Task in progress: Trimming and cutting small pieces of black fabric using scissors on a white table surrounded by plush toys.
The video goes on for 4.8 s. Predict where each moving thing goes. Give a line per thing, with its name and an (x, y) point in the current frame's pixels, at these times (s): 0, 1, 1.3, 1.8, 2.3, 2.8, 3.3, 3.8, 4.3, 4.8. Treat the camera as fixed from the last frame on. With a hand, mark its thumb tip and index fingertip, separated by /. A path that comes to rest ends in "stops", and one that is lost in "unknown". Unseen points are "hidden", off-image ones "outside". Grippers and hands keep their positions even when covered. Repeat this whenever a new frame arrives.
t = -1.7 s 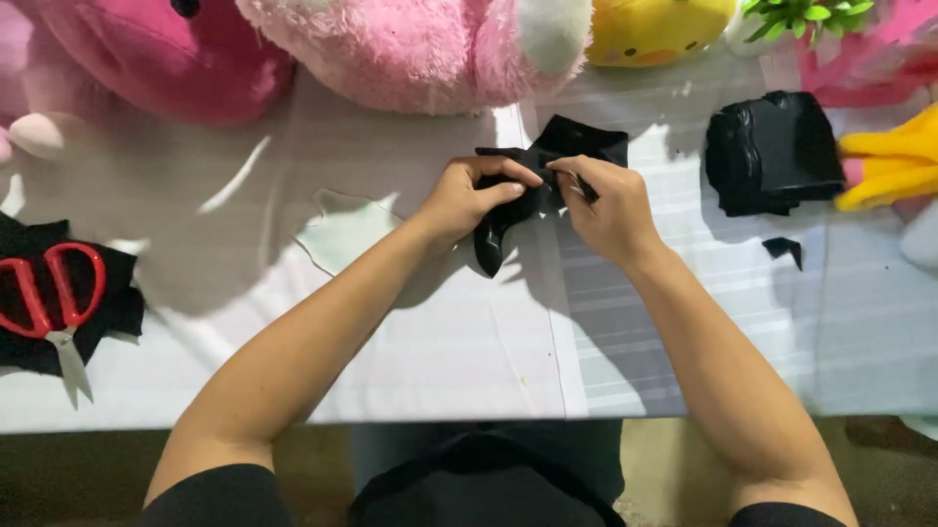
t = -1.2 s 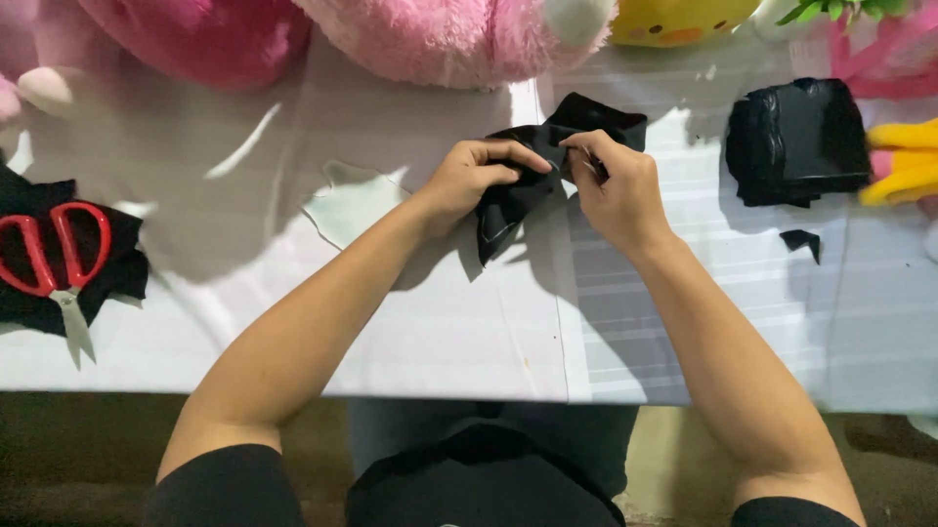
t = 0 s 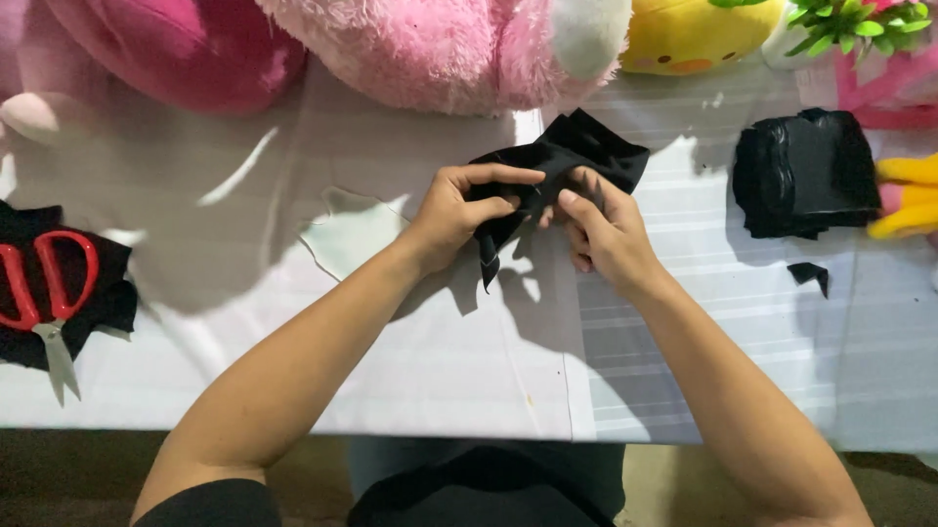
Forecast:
small black thread snips: (586, 205) (617, 189) (613, 190) (579, 222) (575, 231) stops
left hand: (518, 202)/(536, 173) (546, 194)/(552, 168) (538, 203)/(556, 189) (525, 186)/(535, 173) (534, 195)/(542, 165) (543, 212)/(551, 175) (542, 221)/(554, 173) stops
right hand: (564, 191)/(549, 178) (580, 178)/(578, 194) (574, 178)/(573, 194) (580, 201)/(540, 191) (570, 201)/(539, 219) (564, 206)/(556, 232) stops

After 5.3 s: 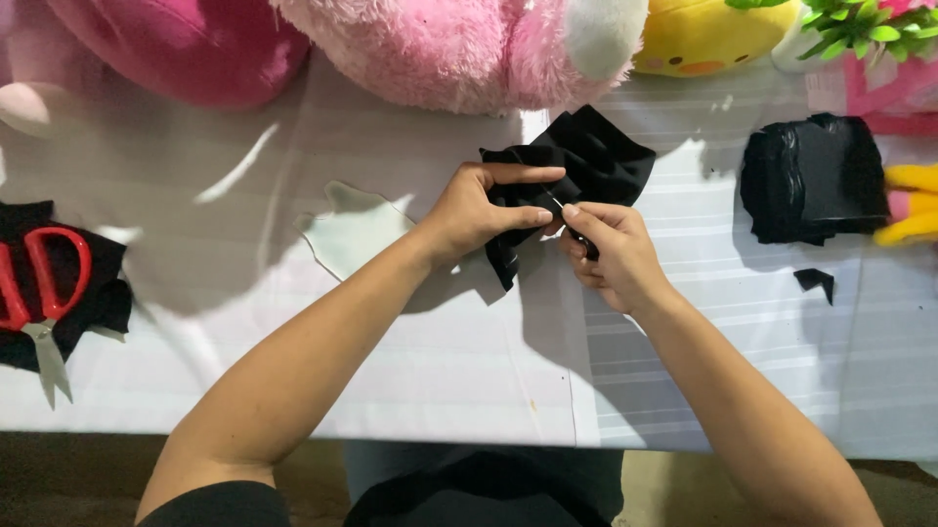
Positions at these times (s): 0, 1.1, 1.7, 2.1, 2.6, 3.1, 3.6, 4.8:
left hand: (552, 220)/(561, 167) (550, 200)/(567, 163) (536, 213)/(554, 161) (540, 206)/(551, 166) (549, 225)/(563, 166) (553, 229)/(565, 166) (555, 217)/(567, 163) (547, 229)/(566, 160)
right hand: (564, 206)/(560, 232) (562, 203)/(579, 237) (569, 210)/(552, 209) (574, 206)/(555, 196) (567, 206)/(558, 217) (561, 204)/(562, 222) (559, 203)/(563, 222) (556, 205)/(567, 230)

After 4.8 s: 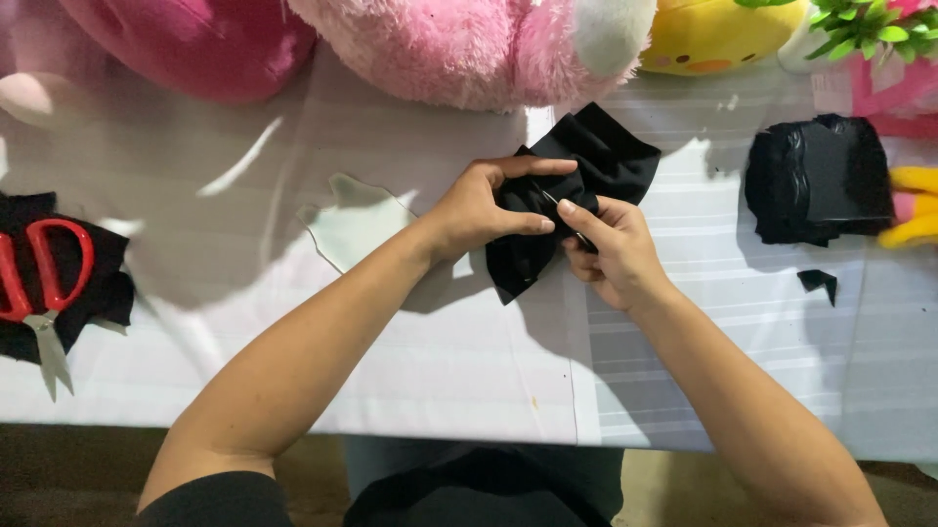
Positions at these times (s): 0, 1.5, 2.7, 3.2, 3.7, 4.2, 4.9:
black sewn fabric piece: (564, 184) (565, 202) (568, 203) (561, 194) (567, 181) stops
small black thread snips: (573, 224) (618, 193) (633, 184) (599, 215) (581, 221) (580, 215) (579, 212)
left hand: (553, 226)/(573, 158) (566, 230)/(586, 185) (559, 208)/(568, 184) (551, 192)/(559, 158) (557, 202)/(560, 152) (560, 215)/(564, 160) (561, 216)/(565, 157)
right hand: (561, 202)/(572, 228) (586, 200)/(588, 194) (615, 168)/(608, 177) (599, 186)/(570, 214) (578, 201)/(559, 212) (573, 198)/(562, 215) (570, 199)/(555, 200)

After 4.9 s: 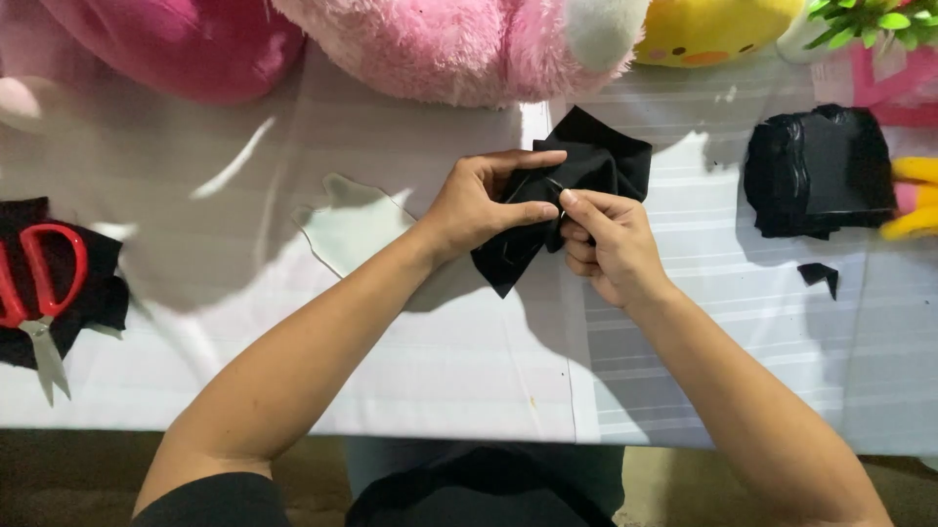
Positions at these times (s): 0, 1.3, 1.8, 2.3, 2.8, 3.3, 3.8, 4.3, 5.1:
black sewn fabric piece: (566, 177) (565, 179) (567, 181) (561, 185) (571, 220) (564, 210) (552, 199) (559, 198) (559, 214)
small black thread snips: (576, 209) (574, 209) (575, 209) (628, 179) (628, 203) (648, 178) (607, 200) (608, 195) (595, 207)
left hand: (557, 214)/(560, 154) (558, 225)/(564, 155) (556, 228)/(566, 160) (557, 222)/(568, 143) (544, 260)/(576, 158) (528, 240)/(537, 208) (499, 161)/(490, 147) (539, 179)/(537, 182) (554, 200)/(539, 191)
right hand: (566, 196)/(552, 198) (566, 195)/(554, 206) (566, 196)/(554, 206) (606, 182)/(600, 179) (585, 201)/(571, 175) (619, 188)/(618, 194) (585, 218)/(599, 232) (579, 211)/(579, 214) (577, 218)/(570, 205)

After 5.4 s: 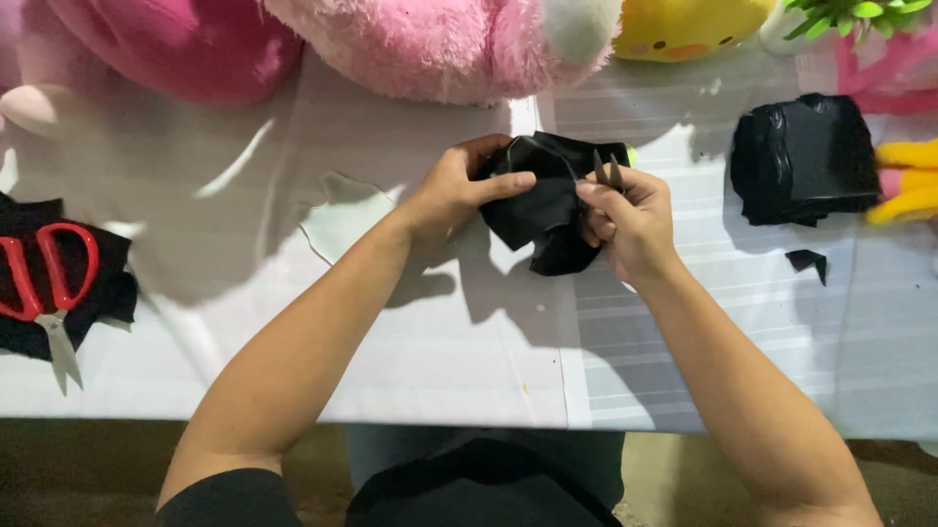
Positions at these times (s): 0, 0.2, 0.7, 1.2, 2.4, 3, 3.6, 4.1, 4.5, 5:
small black thread snips: (608, 177) (620, 162) (600, 185) (603, 181) (592, 184) (592, 184) (586, 195) (575, 201) (578, 196) (633, 159)
left hand: (541, 179)/(539, 154) (518, 157)/(507, 92) (546, 188)/(555, 142) (541, 174)/(563, 157) (545, 181)/(555, 177) (546, 206)/(561, 192) (540, 188)/(553, 171) (530, 178)/(546, 159) (531, 174)/(544, 159) (536, 192)/(547, 177)
right hand: (581, 187)/(584, 196) (598, 167)/(613, 202) (575, 183)/(570, 203) (582, 177)/(572, 198) (565, 187)/(563, 193) (567, 184)/(563, 198) (556, 197)/(553, 187) (553, 205)/(551, 198) (562, 196)/(558, 200) (624, 160)/(623, 172)

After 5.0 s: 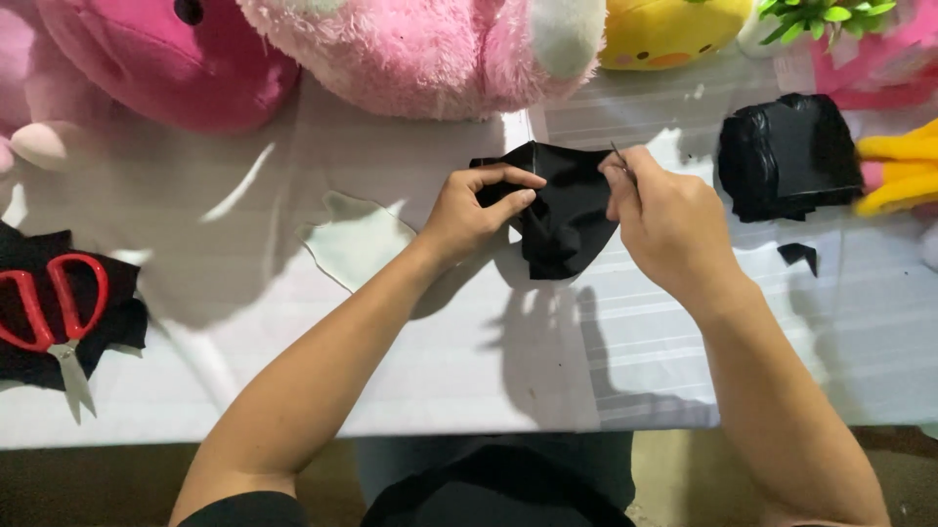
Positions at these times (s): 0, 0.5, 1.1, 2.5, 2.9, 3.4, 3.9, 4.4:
black sewn fabric piece: (557, 205) (559, 210) (558, 209) (537, 202) (548, 204) (543, 191) (546, 189) (557, 204)
small black thread snips: (624, 167) (643, 176) (636, 189) (578, 201) (604, 175) (565, 208) (575, 201) (637, 176)
left hand: (533, 203)/(543, 188) (532, 204)/(544, 192) (531, 194)/(548, 190) (517, 187)/(532, 169) (514, 192)/(529, 179) (517, 173)/(529, 154) (524, 195)/(530, 184) (523, 191)/(536, 175)
right hand: (615, 169)/(615, 180) (622, 176)/(606, 177) (622, 202)/(605, 213) (551, 204)/(551, 205) (595, 176)/(589, 193) (533, 206)/(535, 213) (548, 199)/(548, 211) (636, 176)/(620, 187)

